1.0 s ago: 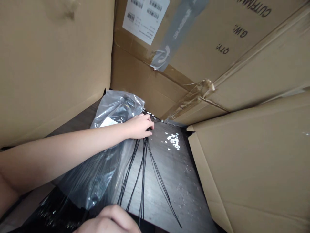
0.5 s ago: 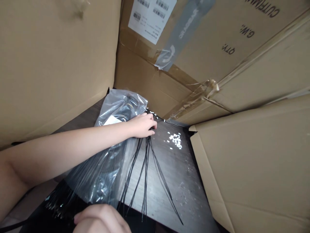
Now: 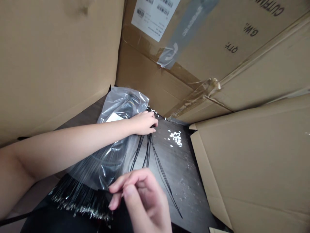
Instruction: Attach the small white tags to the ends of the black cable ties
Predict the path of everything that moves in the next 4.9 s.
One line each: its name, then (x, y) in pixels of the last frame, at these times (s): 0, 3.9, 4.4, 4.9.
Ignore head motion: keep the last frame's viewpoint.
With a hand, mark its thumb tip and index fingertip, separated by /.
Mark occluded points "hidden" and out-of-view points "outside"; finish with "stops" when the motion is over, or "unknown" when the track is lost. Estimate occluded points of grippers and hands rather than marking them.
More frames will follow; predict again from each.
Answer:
thin black cable tie: hidden hidden (153, 154) (127, 172)
left hand: (155, 130)/(156, 127) (157, 120)/(159, 124) (162, 113)/(160, 119) (162, 124)/(163, 118)

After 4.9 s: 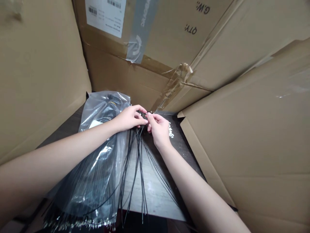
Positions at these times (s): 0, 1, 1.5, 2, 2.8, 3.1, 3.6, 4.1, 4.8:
thin black cable tie: (121, 181) (107, 167) (106, 159) (106, 161) (112, 165) (120, 167) (127, 163) (116, 170) (115, 170)
left hand: (147, 122)/(147, 115) (144, 115)/(147, 112) (146, 116)/(147, 112) (147, 115)/(148, 111) (148, 116)/(147, 113) (145, 117)/(144, 116) (145, 117)/(144, 118) (143, 119)/(143, 119) (147, 119)/(147, 115)
right hand: (147, 112)/(145, 117) (145, 111)/(145, 117) (145, 110)/(145, 116) (146, 112)/(144, 115) (146, 116)/(145, 113) (145, 117)/(143, 116) (144, 118)/(142, 118) (143, 119)/(141, 115) (146, 116)/(144, 116)

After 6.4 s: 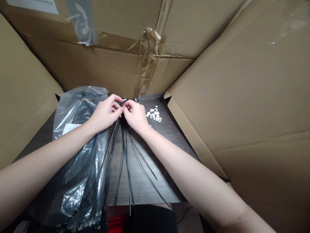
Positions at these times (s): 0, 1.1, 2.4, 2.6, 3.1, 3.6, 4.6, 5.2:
thin black cable tie: (102, 168) (97, 171) (100, 173) (101, 173) (96, 161) (93, 157) (95, 158) (93, 156)
small white tag: hidden hidden hidden (142, 105) (128, 107) (124, 107) (121, 104) (121, 105)
left hand: (123, 109)/(123, 104) (120, 109)/(123, 107) (121, 111)/(125, 109) (120, 110)/(124, 108) (114, 102)/(116, 101) (107, 98)/(110, 97) (118, 110)/(121, 111) (121, 108)/(121, 112)
right hand: (124, 108)/(122, 109) (144, 108)/(144, 111) (146, 108)/(142, 109) (146, 105)/(141, 106) (129, 109)/(126, 107) (129, 108)/(122, 107) (120, 103)/(123, 103) (120, 103)/(121, 103)

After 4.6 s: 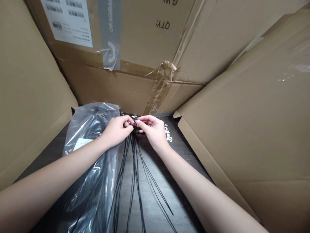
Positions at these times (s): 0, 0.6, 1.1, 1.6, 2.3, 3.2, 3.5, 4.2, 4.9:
thin black cable tie: (105, 178) (103, 176) (99, 174) (99, 173) (99, 171) (101, 176) (101, 177) (98, 179) (98, 180)
right hand: (135, 121)/(136, 120) (135, 121)/(134, 120) (133, 123)/(133, 122) (132, 123)/(135, 123) (133, 123)/(136, 123) (133, 125)/(136, 126) stops

